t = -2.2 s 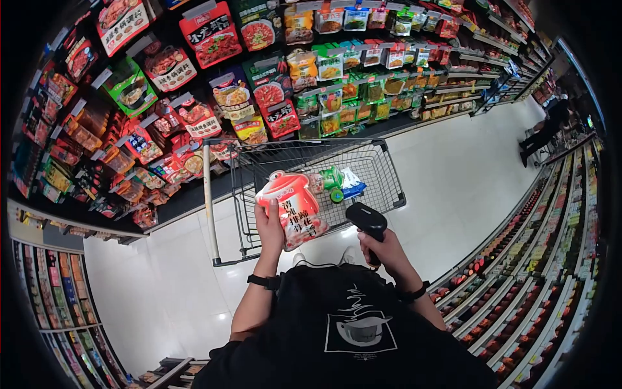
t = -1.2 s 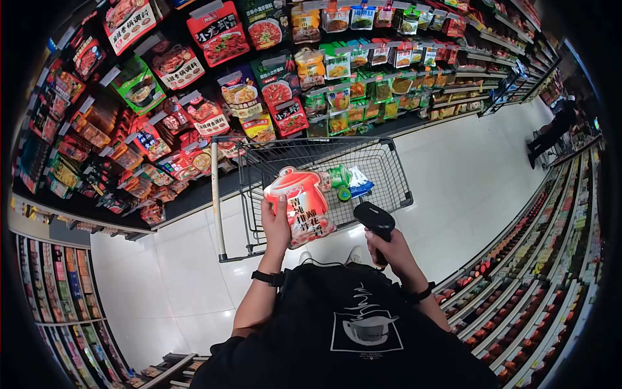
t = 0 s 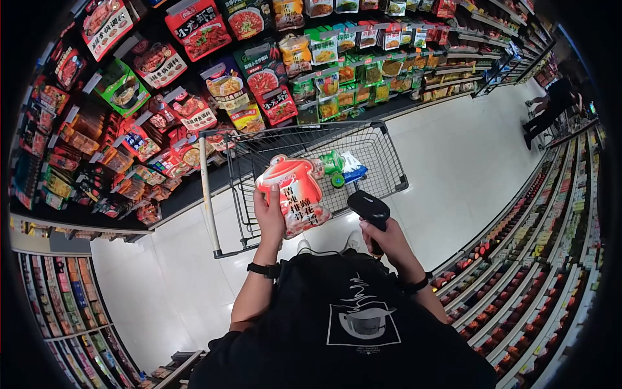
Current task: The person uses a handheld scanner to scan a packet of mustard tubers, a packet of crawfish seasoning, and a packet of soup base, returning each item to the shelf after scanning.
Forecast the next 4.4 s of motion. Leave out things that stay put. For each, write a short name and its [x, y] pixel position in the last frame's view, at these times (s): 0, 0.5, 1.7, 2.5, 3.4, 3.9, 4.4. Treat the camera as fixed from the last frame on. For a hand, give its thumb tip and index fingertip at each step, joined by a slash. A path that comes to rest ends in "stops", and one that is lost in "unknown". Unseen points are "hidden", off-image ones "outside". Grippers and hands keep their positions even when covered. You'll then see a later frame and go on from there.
left hand: [273, 186]/[274, 179] [272, 186]/[272, 180] [285, 188]/[284, 184] [286, 187]/[286, 186] [286, 192]/[286, 187] [285, 191]/[285, 188] [272, 186]/[275, 182]

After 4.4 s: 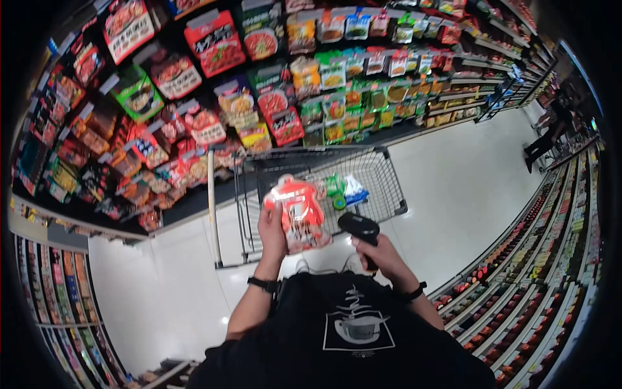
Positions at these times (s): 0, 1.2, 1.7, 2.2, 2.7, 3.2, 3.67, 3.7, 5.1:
red pot-shaped soup base packet: [298, 213] [257, 226] [255, 227] [241, 226] [249, 219] [246, 228] [255, 223] [264, 217] [294, 212]
black handheld barcode scanner: [359, 228] [334, 244] [331, 243] [316, 240] [320, 235] [319, 241] [325, 234] [328, 229] [354, 209]
left hand: [277, 204]/[280, 200] [242, 215]/[268, 206] [240, 217]/[265, 207] [248, 201]/[254, 197] [237, 207]/[256, 197] [237, 228]/[255, 202] [243, 209]/[258, 199] [245, 203]/[258, 198] [271, 198]/[272, 196]
right hand: [354, 243]/[359, 250] [335, 262]/[342, 263] [332, 261]/[340, 262] [317, 260]/[322, 257] [321, 255]/[323, 253] [323, 259]/[322, 259] [326, 252]/[330, 254] [328, 249]/[332, 251] [341, 231]/[338, 214]

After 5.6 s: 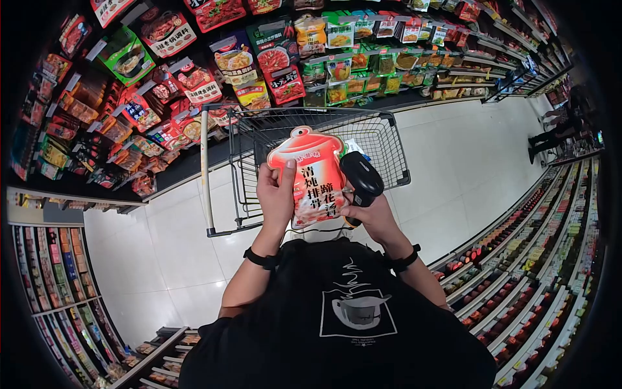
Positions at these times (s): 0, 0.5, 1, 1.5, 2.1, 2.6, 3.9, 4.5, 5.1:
red pot-shaped soup base packet: [310, 178] [320, 183] [331, 180] [343, 174] [340, 170] [336, 171] [361, 164] [376, 160] [294, 130]
black handheld barcode scanner: [362, 178] [367, 183] [379, 184] [390, 185] [385, 182] [381, 182] [402, 167] [414, 169] [396, 112]
wire shopping cart: [306, 167] [306, 167] [306, 167] [304, 167] [297, 171] [273, 183] [245, 202] [255, 201] [255, 201]
left hand: [290, 162]/[286, 166] [301, 163]/[296, 172] [288, 165]/[293, 165] [208, 192]/[191, 190] [208, 200]/[203, 209] [192, 228]/[189, 234] [238, 220]/[225, 209] [379, 184]/[362, 164] [299, 144]/[283, 139]
right hand: [341, 211]/[344, 184] [347, 212]/[351, 197] [354, 211]/[361, 193] [363, 205]/[373, 193] [360, 201]/[368, 187] [356, 201]/[364, 187] [386, 190]/[388, 177] [404, 191]/[403, 176] [385, 131]/[381, 115]

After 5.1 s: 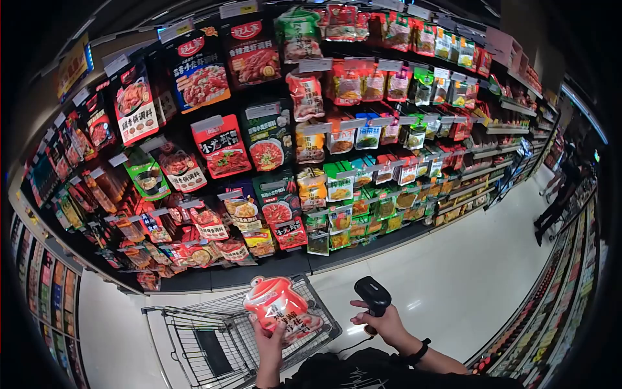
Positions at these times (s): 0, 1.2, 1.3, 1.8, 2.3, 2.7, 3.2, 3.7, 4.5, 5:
red pot-shaped soup base packet: [280, 308] [323, 145] [329, 127] [326, 96] [328, 99] [327, 100] [326, 101] [322, 104] [323, 103] [305, 98]
black handheld barcode scanner: [373, 296] [375, 201] [379, 199] [389, 179] [388, 175] [386, 175] [384, 178] [383, 178] [378, 175] [385, 182]
left hand: [283, 323]/[271, 314] [314, 159]/[295, 153] [319, 133]/[307, 130] [321, 98]/[310, 96] [326, 100]/[312, 100] [327, 100]/[314, 101] [326, 97]/[313, 100] [327, 97]/[310, 98] [326, 95]/[314, 98] [305, 98]/[294, 100]
right hand: [360, 316]/[360, 297] [377, 213]/[368, 209] [385, 212]/[373, 207] [393, 187]/[382, 183] [393, 183]/[380, 180] [392, 183]/[379, 180] [391, 186]/[377, 181] [390, 184]/[383, 187] [386, 180]/[376, 183] [392, 190]/[379, 187]

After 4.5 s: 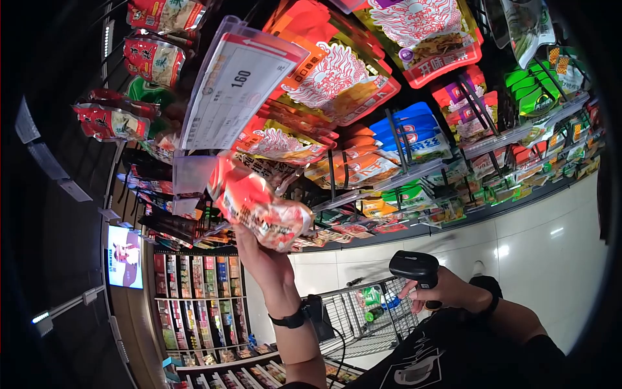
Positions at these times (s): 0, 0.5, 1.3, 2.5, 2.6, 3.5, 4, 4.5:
red pot-shaped soup base packet: [259, 204] [258, 166] hidden [232, 274] [232, 274] hidden hidden hidden
black handheld barcode scanner: [415, 268] [430, 275] [414, 304] [336, 356] [339, 358] outside outside outside
left hand: [236, 225]/[245, 204] [252, 177]/[252, 174] [372, 340]/[365, 336] [348, 348]/[350, 346] [350, 348]/[353, 347] [368, 354]/[369, 353] [369, 359]/[368, 352] [340, 361]/[341, 351]
right hand: [413, 296]/[402, 287] [424, 306]/[414, 284] [408, 325]/[407, 311] [334, 367]/[336, 360] [337, 368]/[339, 361] outside outside outside/[324, 388]

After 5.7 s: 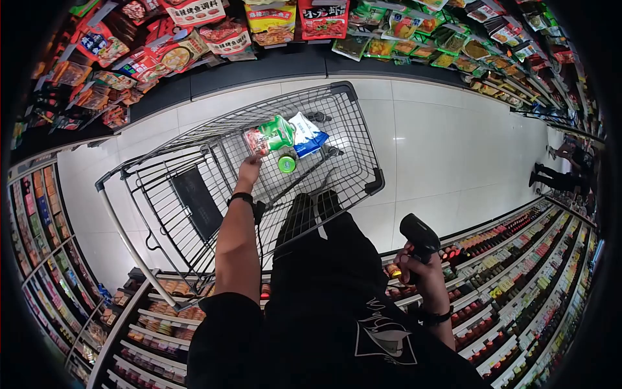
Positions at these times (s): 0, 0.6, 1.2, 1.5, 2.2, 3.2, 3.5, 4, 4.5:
black handheld barcode scanner: [420, 237] [434, 212] [434, 213] [435, 215] [440, 219] [463, 217] [483, 203] [488, 202] [491, 234]
green pot-shaped soup base packet: [270, 135] [271, 135] [269, 136] [269, 136] [280, 135] [354, 170] [414, 193] [371, 262] [214, 180]
left hand: [261, 160]/[256, 158] [264, 146]/[257, 145] [264, 138]/[252, 141] [262, 138]/[252, 139] [268, 134]/[262, 141] [333, 169]/[324, 148] [378, 186]/[357, 130] [327, 286]/[337, 226] [247, 238]/[215, 193]
right hand: [404, 258]/[407, 247] [421, 229]/[423, 221] [423, 228]/[424, 221] [425, 229]/[426, 223] [430, 233]/[431, 227] [444, 246]/[441, 231] [452, 234]/[460, 214] [449, 255]/[467, 211] [464, 256]/[462, 233]

